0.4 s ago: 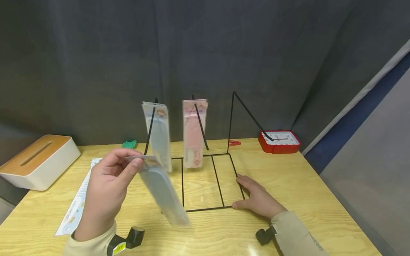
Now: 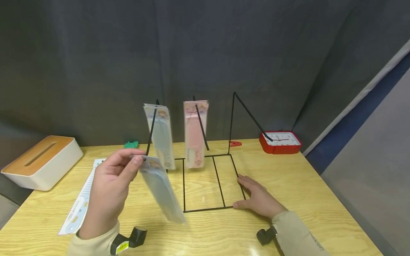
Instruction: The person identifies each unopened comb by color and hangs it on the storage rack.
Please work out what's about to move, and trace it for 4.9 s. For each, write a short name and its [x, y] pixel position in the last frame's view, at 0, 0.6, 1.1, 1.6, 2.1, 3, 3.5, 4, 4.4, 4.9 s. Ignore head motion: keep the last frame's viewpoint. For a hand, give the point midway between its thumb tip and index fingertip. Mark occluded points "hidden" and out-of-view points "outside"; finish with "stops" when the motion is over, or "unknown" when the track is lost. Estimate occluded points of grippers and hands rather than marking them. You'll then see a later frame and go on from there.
packaged light blue comb: hidden [169, 184] [165, 158] [163, 156] [158, 142] [161, 138] stops
packaged pale blue wide-tooth comb: [83, 196] [83, 196] [83, 196] [83, 196] [83, 196] [102, 181] [103, 194] [100, 192] [129, 189] [149, 191]
left hand: [151, 155] [159, 160] [167, 160] [161, 158] [156, 151] [114, 176] [116, 180] [116, 163] [133, 162] [150, 160]

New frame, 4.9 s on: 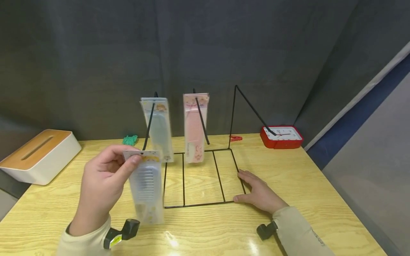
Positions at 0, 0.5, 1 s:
packaged pale blue wide-tooth comb: [147, 187] [149, 184] [168, 163]
left hand: [148, 155] [151, 150] [165, 153]

